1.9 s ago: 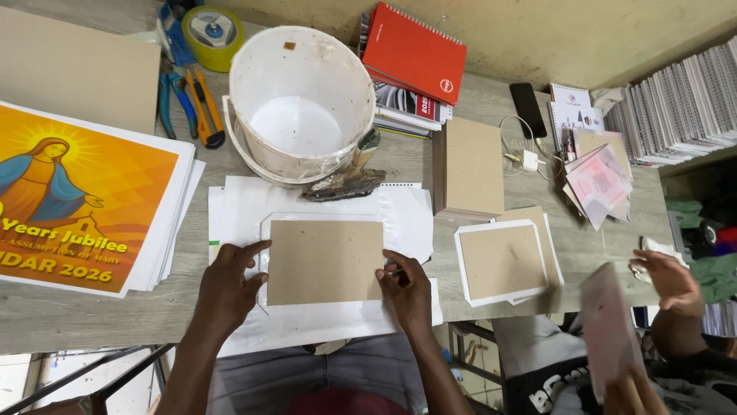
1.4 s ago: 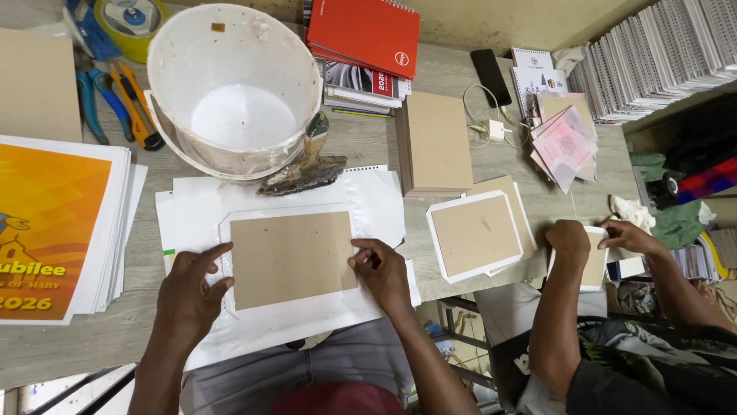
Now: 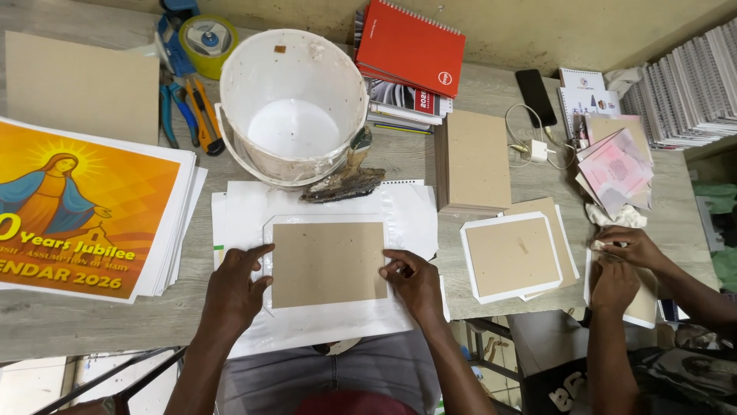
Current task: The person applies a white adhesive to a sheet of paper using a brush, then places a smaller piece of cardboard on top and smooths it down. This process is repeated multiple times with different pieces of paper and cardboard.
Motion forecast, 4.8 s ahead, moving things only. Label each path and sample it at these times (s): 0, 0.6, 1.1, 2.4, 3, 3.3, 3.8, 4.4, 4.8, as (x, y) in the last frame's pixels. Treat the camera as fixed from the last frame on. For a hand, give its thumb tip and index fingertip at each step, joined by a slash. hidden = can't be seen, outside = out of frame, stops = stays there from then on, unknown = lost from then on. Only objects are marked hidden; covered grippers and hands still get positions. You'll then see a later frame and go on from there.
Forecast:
left hand: (265, 277)/(270, 248) (267, 277)/(269, 247) (268, 275)/(270, 245) (266, 277)/(271, 248) (268, 276)/(272, 249) (267, 278)/(271, 252) (258, 288)/(278, 257) (297, 266)/(297, 237) (301, 250)/(298, 240)

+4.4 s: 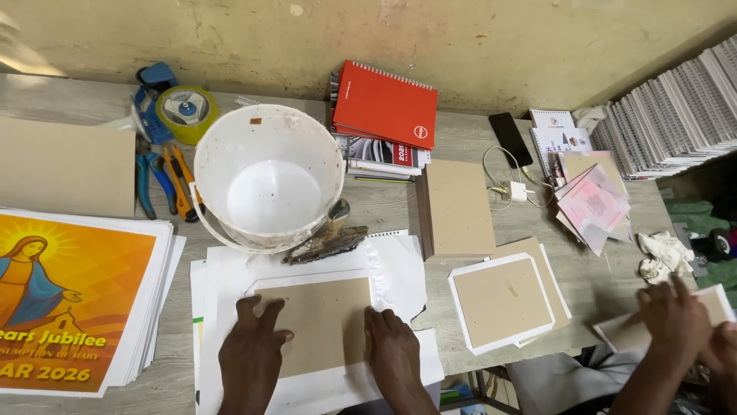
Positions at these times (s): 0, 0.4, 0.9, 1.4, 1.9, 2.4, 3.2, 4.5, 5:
white cover paper with pink printed side: (313, 325) (313, 325) (313, 325) (313, 325) (313, 325) (313, 325) (314, 326) (449, 306) (400, 364)
left hand: (281, 334)/(280, 303) (285, 318)/(282, 307) (251, 343)/(252, 325) (268, 371)/(250, 340) (254, 370)/(248, 342) outside/(273, 414) (292, 410)/(301, 398) (315, 391)/(308, 373) (351, 412)/(388, 397)
right hand: (373, 327)/(367, 317) (365, 321)/(356, 317) (385, 317)/(383, 301) (314, 389)/(305, 365) (315, 375)/(308, 368) (307, 374)/(299, 376) (307, 400)/(313, 377) (500, 329)/(497, 328) (477, 364)/(468, 360)

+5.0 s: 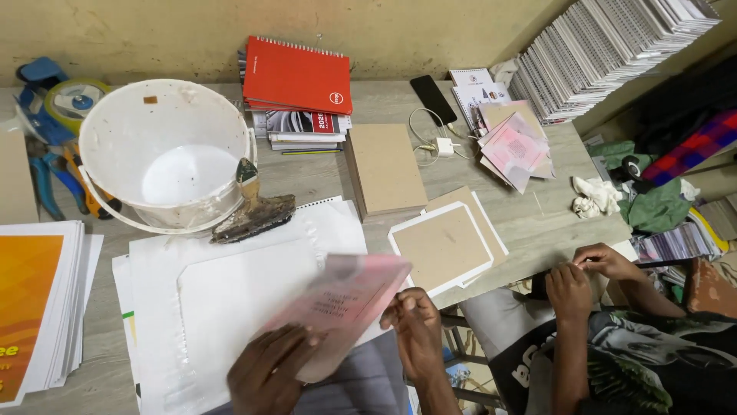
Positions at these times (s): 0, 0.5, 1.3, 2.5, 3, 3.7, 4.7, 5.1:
brown cardboard rectangle: hidden (288, 342) (441, 270) (411, 273) stops
white cover paper with pink printed side: (334, 315) (288, 341) (441, 270) (411, 274) stops
wide glue brush with wooden handle: (252, 211) (252, 211) (252, 211) (180, 101) (188, 150) (247, 177) (179, 260) (318, 249)
left hand: (279, 359)/(314, 339) (240, 379)/(190, 343) (298, 338)/(289, 286) (165, 365)/(166, 347) (157, 360)/(163, 349) (156, 357)/(160, 344) (196, 348)/(173, 343) (197, 350)/(173, 346)
right hand: (407, 301)/(400, 301) (363, 335)/(365, 304) (486, 264)/(502, 238) (182, 98)/(188, 78) (171, 148)/(203, 146) (247, 119)/(252, 139) (176, 269)/(169, 259) (309, 248)/(321, 262)

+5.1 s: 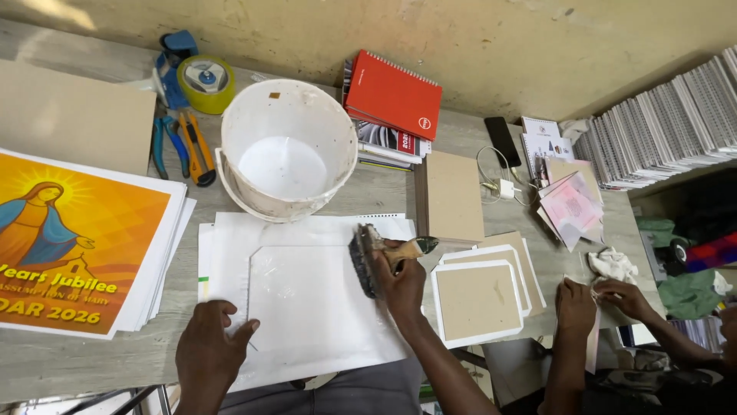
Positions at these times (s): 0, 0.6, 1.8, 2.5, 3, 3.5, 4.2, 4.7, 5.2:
wide glue brush with wooden handle: (382, 257) (367, 302) (271, 332) (276, 247) (379, 277) (356, 367) (289, 393) (340, 214) (344, 213)
left hand: (253, 324)/(233, 314) (253, 323)/(234, 314) (191, 316)/(207, 297) (263, 318)/(229, 295) (255, 312)/(228, 294) (255, 309)/(232, 294) stops
right hand: (376, 255)/(383, 270) (367, 299)/(372, 297) (274, 347)/(253, 340) (276, 251)/(273, 238) (389, 272)/(395, 266) (355, 381)/(341, 372) outside/(276, 406) (342, 213)/(348, 205) (426, 211)/(473, 196)

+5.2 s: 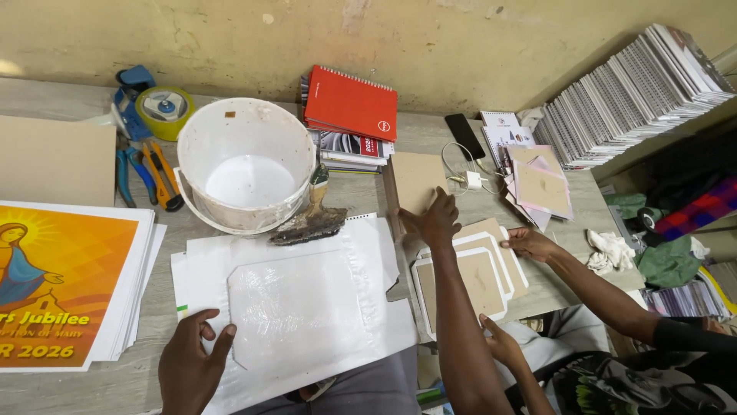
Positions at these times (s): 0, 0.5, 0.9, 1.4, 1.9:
brown cardboard rectangle: (420, 187) (422, 202) (424, 210) (324, 302) (299, 309)
left hand: (230, 328)/(217, 314) (228, 329)/(216, 315) (241, 336)/(215, 318) (241, 335)/(231, 309) (238, 338)/(238, 307)
right hand: (397, 210)/(440, 190) (410, 225)/(451, 204) (425, 249)/(426, 254) (378, 313)/(386, 293) (349, 311)/(355, 295)

